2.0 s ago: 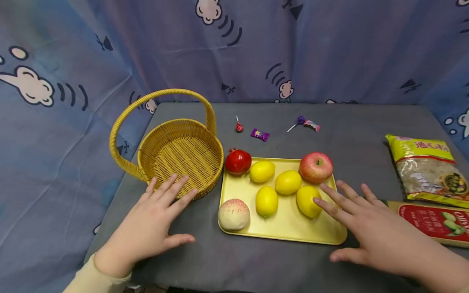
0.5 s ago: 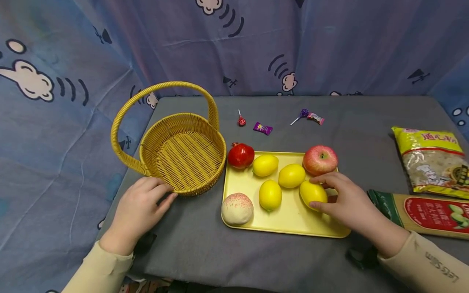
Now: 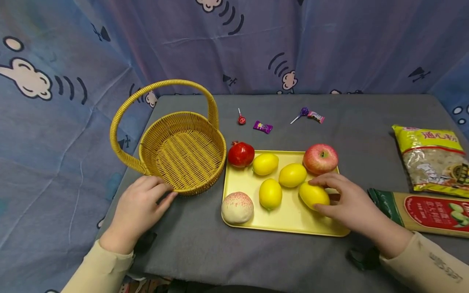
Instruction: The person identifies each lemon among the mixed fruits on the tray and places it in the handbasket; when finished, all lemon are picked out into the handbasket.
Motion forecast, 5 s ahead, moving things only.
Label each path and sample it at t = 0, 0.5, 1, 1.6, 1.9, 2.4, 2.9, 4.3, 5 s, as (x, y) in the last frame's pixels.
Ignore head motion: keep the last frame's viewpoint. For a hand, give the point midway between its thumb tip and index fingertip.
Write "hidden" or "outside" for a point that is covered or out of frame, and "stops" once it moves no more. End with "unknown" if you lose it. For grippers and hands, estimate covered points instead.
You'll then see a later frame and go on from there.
yellow lemon: (314, 195) (308, 193) (280, 171) (218, 148) (194, 149) (187, 167) (191, 178) (196, 178) (196, 178)
right hand: (316, 195) (312, 193) (287, 173) (223, 147) (199, 147) (192, 165) (196, 177) (193, 168) (214, 151)

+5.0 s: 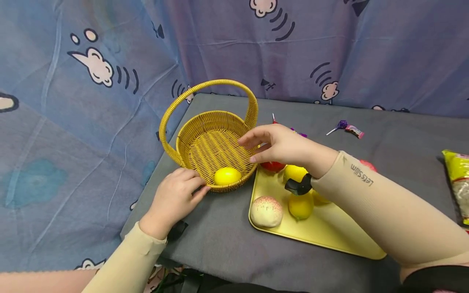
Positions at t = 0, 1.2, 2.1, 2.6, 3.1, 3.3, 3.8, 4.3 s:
yellow lemon: (300, 204) (300, 204) (299, 206) (299, 206) (298, 206) (298, 204) (297, 193) (285, 171)
right hand: (252, 153) (294, 192) (300, 208) (301, 210) (298, 209) (297, 208) (295, 196) (283, 173)

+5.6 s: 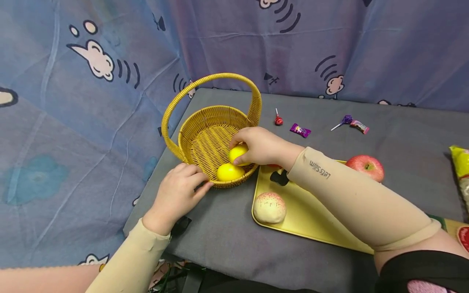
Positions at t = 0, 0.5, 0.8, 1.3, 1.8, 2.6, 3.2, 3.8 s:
right hand: (240, 156) (242, 158) (242, 163) (242, 168) (240, 161) (272, 158) (303, 161) (304, 166)

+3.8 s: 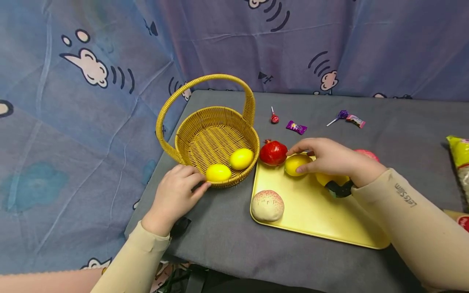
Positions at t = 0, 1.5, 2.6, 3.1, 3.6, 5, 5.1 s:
yellow lemon: (298, 165) (295, 169) (271, 157) (250, 146) (229, 140) (217, 155) (217, 155)
right hand: (299, 163) (297, 173) (273, 159) (252, 146) (231, 138) (217, 154) (217, 155)

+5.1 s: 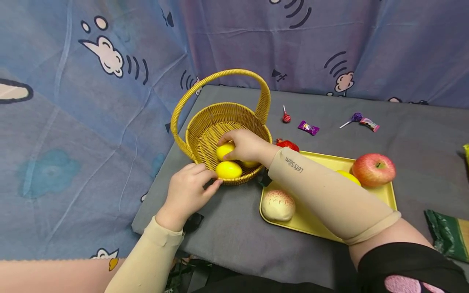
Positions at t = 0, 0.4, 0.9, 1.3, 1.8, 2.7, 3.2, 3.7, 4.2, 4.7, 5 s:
right hand: (229, 152) (228, 152) (229, 149) (237, 139) (267, 133) (322, 156) (341, 170) (345, 178) (343, 176) (339, 181) (338, 183)

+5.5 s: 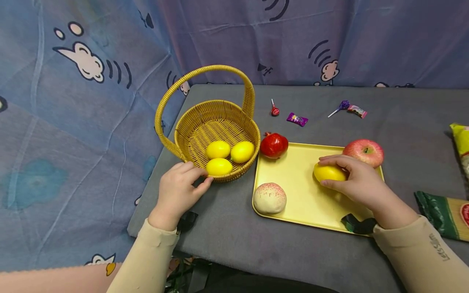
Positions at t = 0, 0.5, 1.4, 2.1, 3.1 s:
yellow lemon: (329, 173) (322, 173) (284, 147) (248, 130) (234, 130)
right hand: (325, 173) (318, 172) (282, 151) (248, 132) (234, 130)

